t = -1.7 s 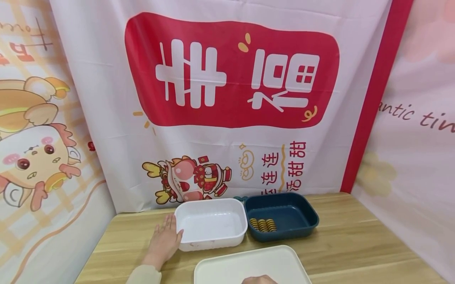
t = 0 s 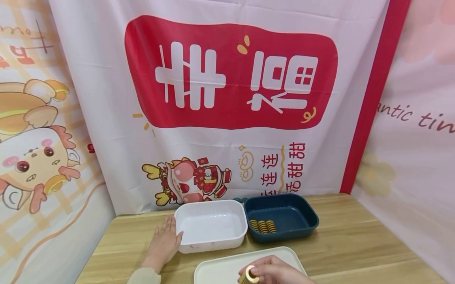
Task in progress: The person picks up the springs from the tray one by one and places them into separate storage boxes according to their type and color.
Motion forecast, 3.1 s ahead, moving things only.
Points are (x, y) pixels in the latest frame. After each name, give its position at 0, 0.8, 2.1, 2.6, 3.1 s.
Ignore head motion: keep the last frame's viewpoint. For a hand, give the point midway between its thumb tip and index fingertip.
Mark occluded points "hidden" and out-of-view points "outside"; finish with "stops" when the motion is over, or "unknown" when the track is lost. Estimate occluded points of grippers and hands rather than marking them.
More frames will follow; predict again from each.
yellow coil spring: (250, 275) (256, 226) (278, 224) (277, 225) hidden
right hand: (241, 269) (253, 220) (273, 224) (271, 224) (257, 229)

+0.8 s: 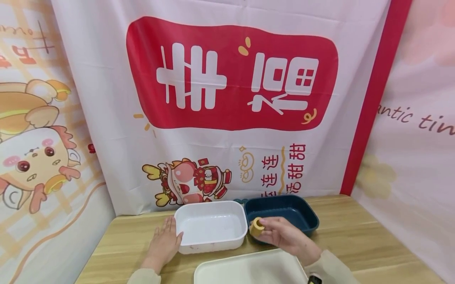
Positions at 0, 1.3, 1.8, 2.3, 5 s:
yellow coil spring: (257, 227) (278, 225) (277, 226) hidden (280, 227)
right hand: (254, 221) (274, 225) (271, 225) (257, 230) unknown

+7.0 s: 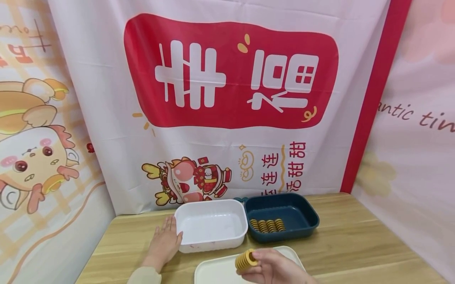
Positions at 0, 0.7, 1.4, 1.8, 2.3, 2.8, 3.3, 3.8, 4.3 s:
yellow coil spring: (246, 261) (279, 210) (295, 206) (289, 215) (285, 222) (294, 222) (294, 222) (294, 222) hidden
right hand: (243, 252) (280, 207) (294, 201) (284, 213) (284, 222) (283, 210) (296, 206) stops

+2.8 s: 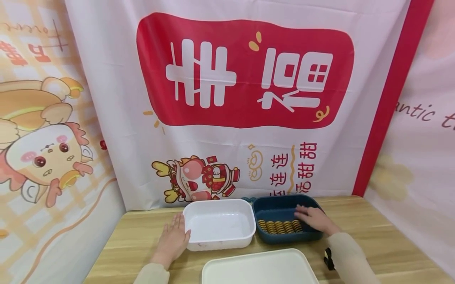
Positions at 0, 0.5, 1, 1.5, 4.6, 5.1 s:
right hand: (292, 211) (306, 208) stops

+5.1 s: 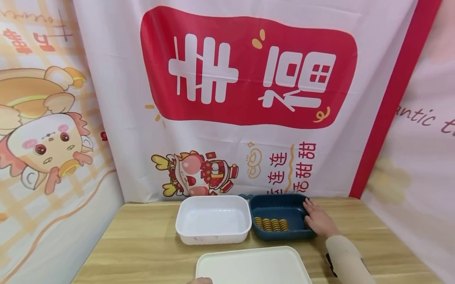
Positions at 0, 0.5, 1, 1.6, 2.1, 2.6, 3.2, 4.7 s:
small brown spring: hidden hidden (222, 275) (217, 250) (213, 241) (207, 230) (197, 219) (195, 224)

